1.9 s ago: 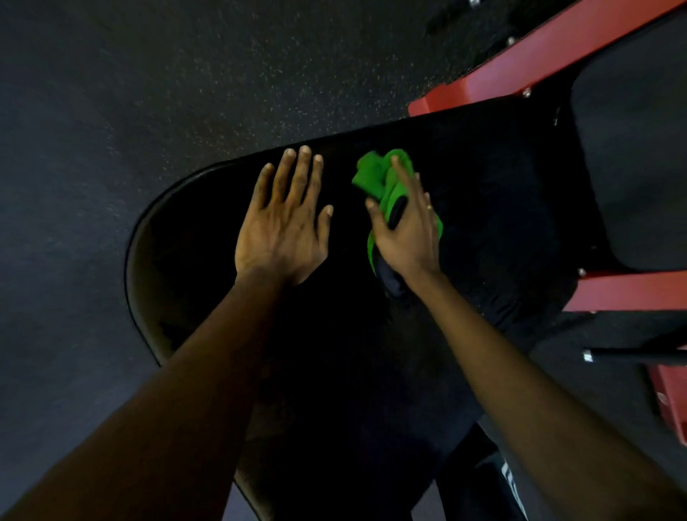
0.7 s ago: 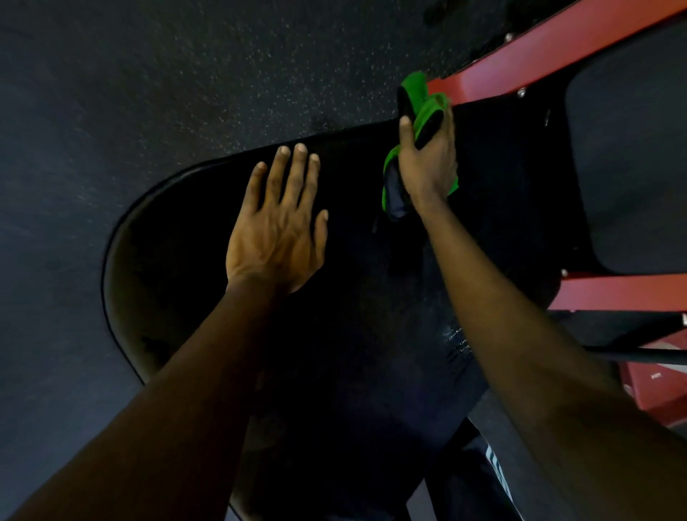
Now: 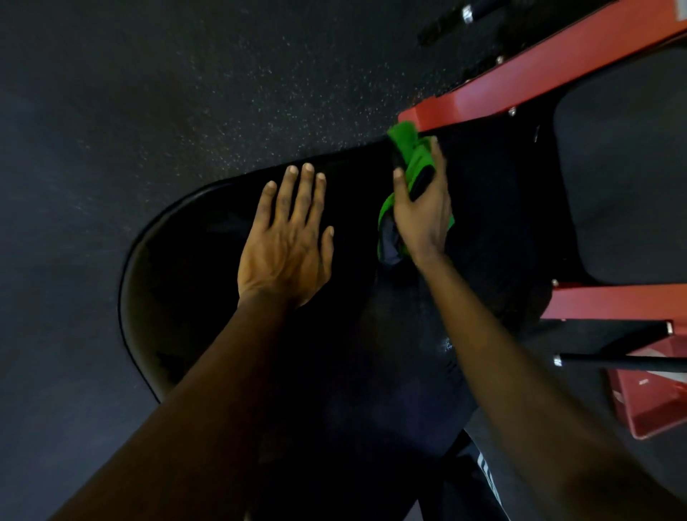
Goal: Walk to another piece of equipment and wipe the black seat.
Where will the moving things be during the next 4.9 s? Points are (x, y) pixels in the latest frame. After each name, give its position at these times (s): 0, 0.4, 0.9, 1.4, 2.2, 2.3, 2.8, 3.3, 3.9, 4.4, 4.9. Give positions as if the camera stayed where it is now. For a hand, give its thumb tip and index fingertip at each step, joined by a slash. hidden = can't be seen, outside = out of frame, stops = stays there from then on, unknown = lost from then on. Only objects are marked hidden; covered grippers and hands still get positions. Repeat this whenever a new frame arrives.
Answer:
green and dark gray cloth: (412, 188) (396, 222) (387, 258) (370, 263) (339, 261) (351, 206) (325, 276) (320, 391) (340, 381) (313, 380) (373, 330)
left hand: (330, 225)/(313, 170) (330, 223)/(314, 168) (328, 223)/(313, 169) (328, 224)/(312, 169) (249, 249)/(235, 190) stops
right hand: (398, 173)/(435, 143) (380, 205)/(398, 172) (381, 239)/(401, 207) (353, 249)/(390, 217) (324, 254)/(347, 213) (339, 194)/(375, 164) (317, 279)/(338, 234) (311, 371)/(334, 333) (330, 357)/(362, 320) (290, 376)/(326, 332) (351, 328)/(393, 302)

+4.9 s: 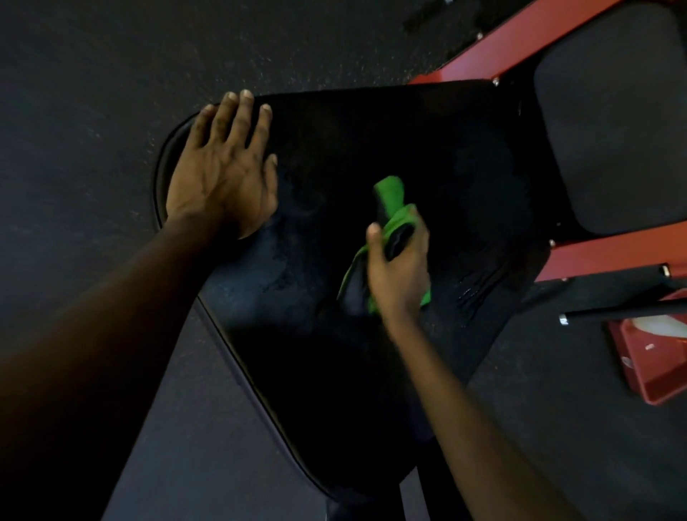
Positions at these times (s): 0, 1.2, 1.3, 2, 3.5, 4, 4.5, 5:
green and dark gray cloth: (386, 245) (436, 325) (444, 296) (461, 307) (440, 352) (461, 318) (448, 229) (452, 229)
left hand: (270, 150)/(253, 96) (350, 243)/(334, 193) (350, 242)/(335, 193) (363, 269)/(362, 229) (378, 285)/(371, 238) stops
right hand: (366, 242)/(404, 219) (432, 310)/(462, 286) (440, 285)/(469, 265) (461, 302)/(487, 288) (433, 343)/(458, 315) (445, 326)/(471, 303) (440, 224)/(455, 205) (447, 225)/(470, 201)

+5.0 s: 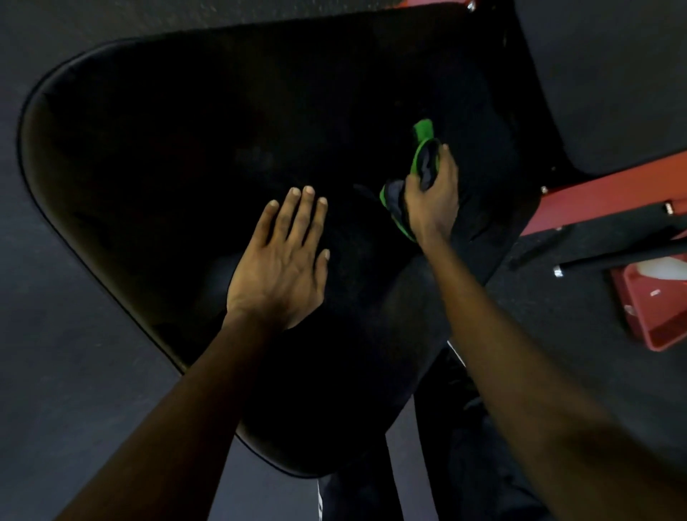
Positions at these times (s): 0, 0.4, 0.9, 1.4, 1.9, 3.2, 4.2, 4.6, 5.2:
green and dark gray cloth: (416, 180) (365, 150) (406, 188) (364, 164) (364, 190) (342, 68) (377, 114) (370, 82) (356, 137)
left hand: (326, 247)/(314, 193) (324, 247)/(314, 193) (325, 248)/(314, 194) (324, 249)/(314, 194) (324, 242)/(311, 200) (313, 131)/(295, 74) stops
right hand: (409, 176)/(434, 146) (368, 149)/(371, 104) (407, 186)/(427, 152) (362, 161)/(368, 117) (359, 206)/(366, 154) (336, 46)/(331, 17) (379, 93)/(387, 69) (360, 77)/(375, 55) (356, 134)/(362, 106)

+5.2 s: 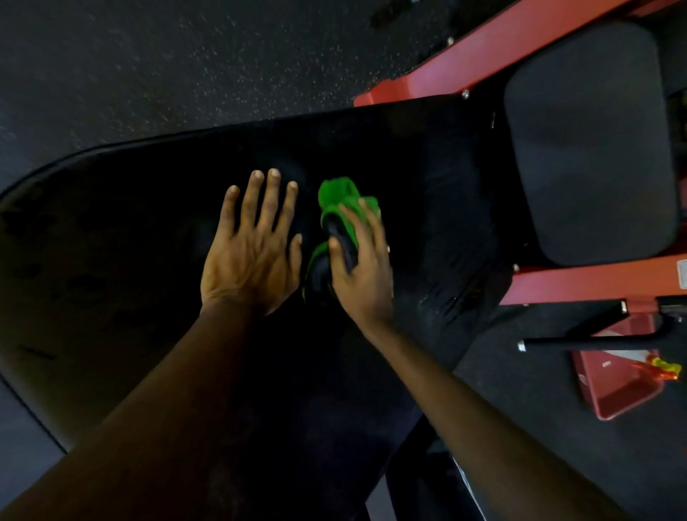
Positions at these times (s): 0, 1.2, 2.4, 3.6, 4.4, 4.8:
green and dark gray cloth: (340, 236) (404, 248) (427, 313) (438, 308) (457, 317) (432, 348)
left hand: (297, 234)/(285, 178) (298, 233)/(284, 177) (378, 277)/(373, 235) stops
right hand: (341, 235)/(350, 207) (410, 227)/(430, 211) (436, 303)/(448, 281) (441, 293)/(457, 279) (457, 319)/(479, 299) (435, 333)/(457, 317)

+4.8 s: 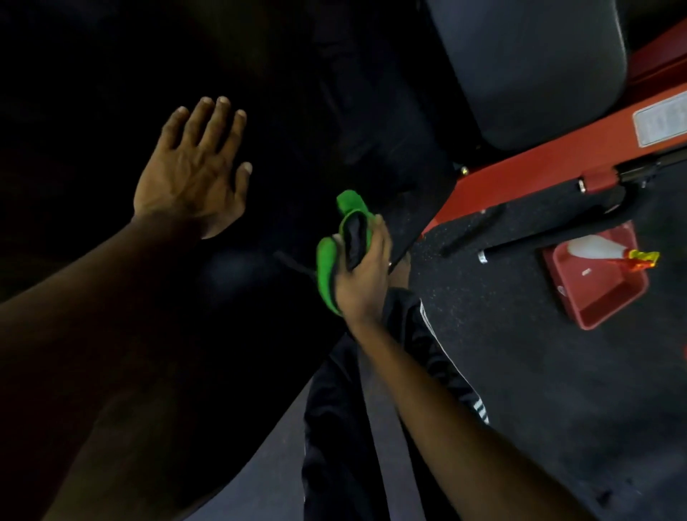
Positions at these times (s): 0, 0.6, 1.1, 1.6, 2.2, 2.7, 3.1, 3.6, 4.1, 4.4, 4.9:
green and dark gray cloth: (347, 249) (372, 238) (340, 196) (363, 97) (312, 53) (288, 10) (326, 46) outside outside outside outside
left hand: (246, 161)/(232, 104) (272, 129)/(246, 84) (276, 113)/(247, 62) (276, 112)/(247, 61) (276, 119)/(247, 62) (275, 115)/(246, 61) (238, 31)/outside (236, 10)/outside (238, 15)/outside (236, 9)/outside (233, 5)/outside
right hand: (344, 228)/(372, 210) (373, 238)/(397, 207) (344, 180)/(359, 162) (358, 84)/(385, 79) (294, 45)/(322, 27) outside (322, 26)/(340, 7) outside outside outside outside

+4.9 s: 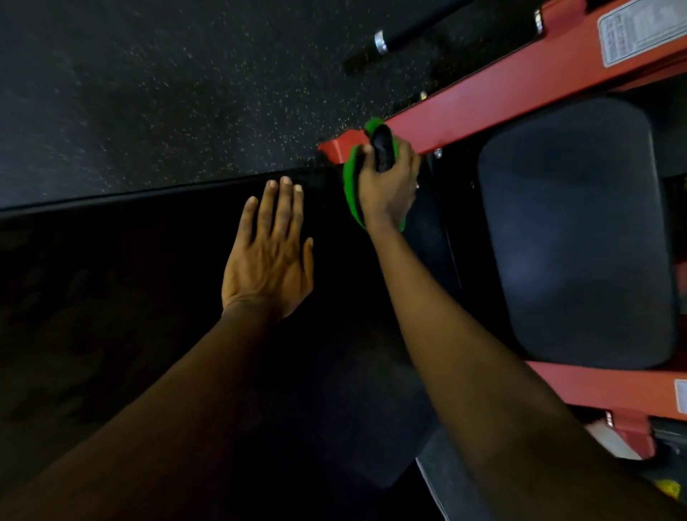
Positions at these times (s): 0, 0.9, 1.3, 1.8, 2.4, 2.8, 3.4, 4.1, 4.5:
green and dark gray cloth: (372, 170) (387, 224) (389, 244) (413, 201) (409, 164) (424, 223) (439, 257) (424, 212) (415, 198)
left hand: (304, 235)/(288, 183) (307, 238)/(288, 184) (307, 238)/(286, 185) (356, 237)/(354, 187) (371, 230)/(364, 185) stops
right hand: (362, 148)/(385, 143) (396, 204)/(410, 196) (389, 239)/(409, 229) (419, 193)/(433, 187) (415, 152)/(432, 151) (425, 211)/(441, 201) (441, 238)/(458, 238) (421, 178)/(435, 174) (413, 188)/(420, 180)

